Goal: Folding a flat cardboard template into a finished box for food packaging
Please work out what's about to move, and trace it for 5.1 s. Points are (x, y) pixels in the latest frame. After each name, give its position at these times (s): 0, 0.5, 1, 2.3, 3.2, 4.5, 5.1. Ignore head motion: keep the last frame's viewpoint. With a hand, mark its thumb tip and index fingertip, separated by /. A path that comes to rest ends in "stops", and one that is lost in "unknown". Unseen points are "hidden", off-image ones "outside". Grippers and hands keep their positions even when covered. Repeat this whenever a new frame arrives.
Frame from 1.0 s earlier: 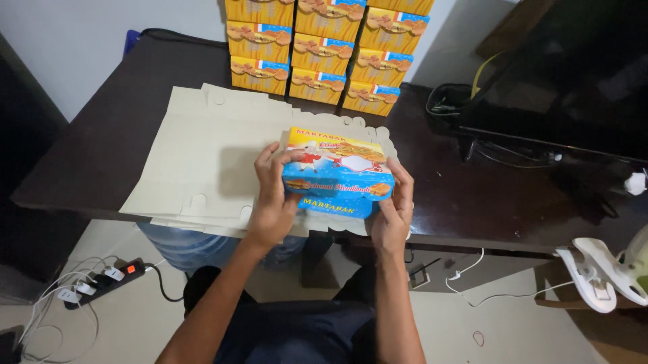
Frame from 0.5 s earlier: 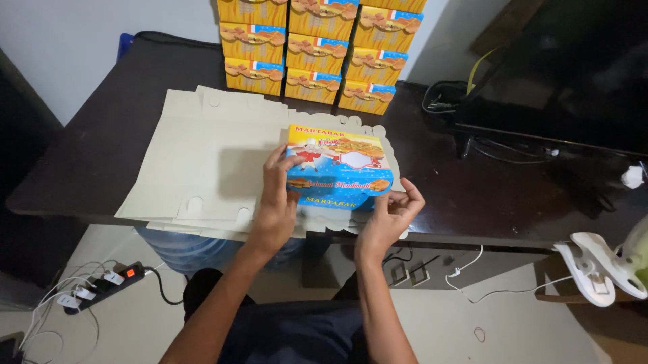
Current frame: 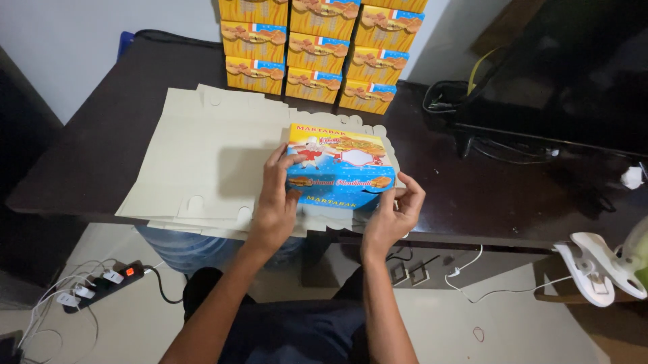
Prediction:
yellow and blue martabak box: (340, 167) (336, 166) (318, 168) (310, 156) (310, 155) (311, 161) (308, 161)
left hand: (299, 188)/(301, 157) (316, 195)/(309, 165) (363, 195)/(340, 157) (339, 198)/(336, 158) (286, 121)/(260, 114) (283, 139)/(279, 110) (267, 125)/(268, 105)
right hand: (391, 191)/(401, 177) (386, 184)/(393, 171) (369, 185)/(376, 169) (350, 190)/(350, 165) (354, 146)/(366, 125) (332, 213)/(352, 134) (331, 208)/(353, 138)

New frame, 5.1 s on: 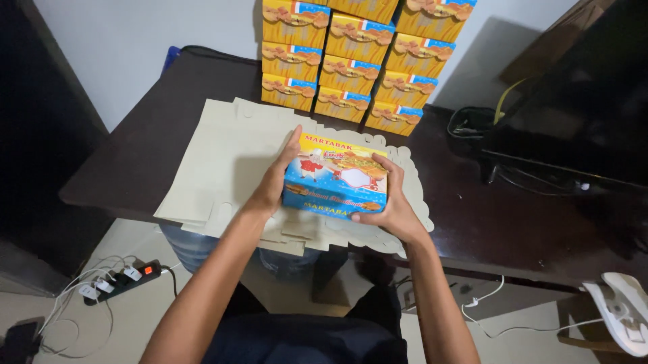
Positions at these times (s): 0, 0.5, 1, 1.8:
yellow and blue martabak box: (336, 176) (356, 181) (363, 182) (196, 65)
left hand: (304, 140)/(303, 121) (340, 192)/(328, 140) (345, 206)/(331, 149) (208, 76)/(164, 47)
right hand: (353, 223)/(379, 157) (377, 207)/(393, 149) (384, 197)/(400, 146) (367, 199)/(366, 173)

